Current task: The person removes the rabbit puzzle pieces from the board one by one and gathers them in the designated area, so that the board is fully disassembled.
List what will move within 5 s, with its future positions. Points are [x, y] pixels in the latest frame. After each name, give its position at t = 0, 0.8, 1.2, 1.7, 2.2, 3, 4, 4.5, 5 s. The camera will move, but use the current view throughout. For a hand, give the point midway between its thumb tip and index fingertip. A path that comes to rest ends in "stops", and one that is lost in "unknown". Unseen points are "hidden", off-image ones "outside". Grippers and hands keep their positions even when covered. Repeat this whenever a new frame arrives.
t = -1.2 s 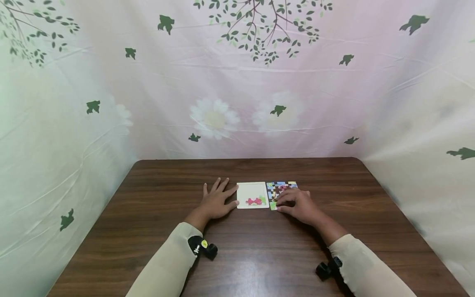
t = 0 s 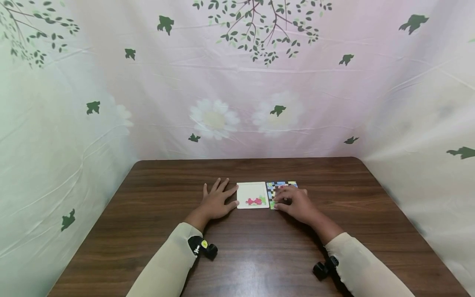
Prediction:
right hand: [278, 207] [263, 202] [258, 202] [257, 206] [257, 207] [258, 205] [260, 202] stops

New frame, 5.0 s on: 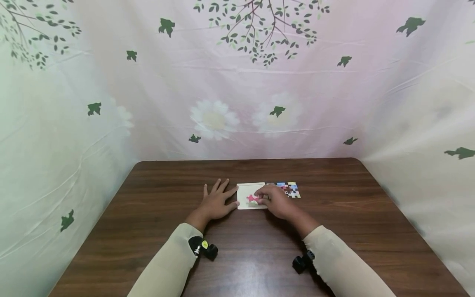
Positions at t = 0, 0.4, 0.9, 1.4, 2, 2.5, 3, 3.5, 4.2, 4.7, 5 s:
pink-red puzzle piece: [252, 199] [257, 200] [276, 198] [285, 201] [285, 203] [286, 205] [284, 205] [285, 205] hidden hidden hidden
right hand: [260, 201] [266, 202] [283, 199] [293, 202] [294, 203] [294, 204] [293, 208] [293, 208] [281, 202] [269, 202] [265, 204]

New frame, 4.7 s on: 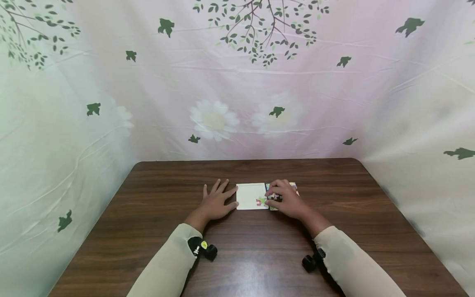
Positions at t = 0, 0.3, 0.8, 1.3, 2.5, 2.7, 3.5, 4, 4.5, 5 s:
green and pink corner puzzle piece: [260, 201] [260, 201] [261, 202] [261, 202] [259, 199] [260, 199] [263, 197] [268, 195] [278, 196] [289, 197]
right hand: [269, 203] [264, 204] [265, 205] [265, 205] [264, 201] [264, 201] [270, 200] [276, 198] [285, 198] [296, 199]

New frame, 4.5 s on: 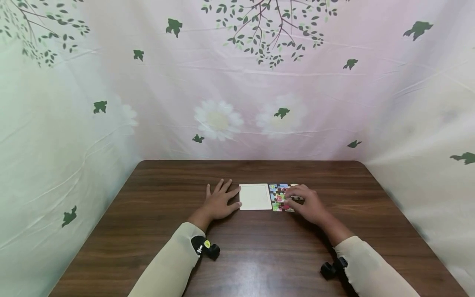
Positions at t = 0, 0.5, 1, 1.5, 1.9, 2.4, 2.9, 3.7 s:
green and pink corner puzzle piece: [281, 199] [293, 201] [298, 204] stops
right hand: [289, 202] [300, 203] [306, 207] stops

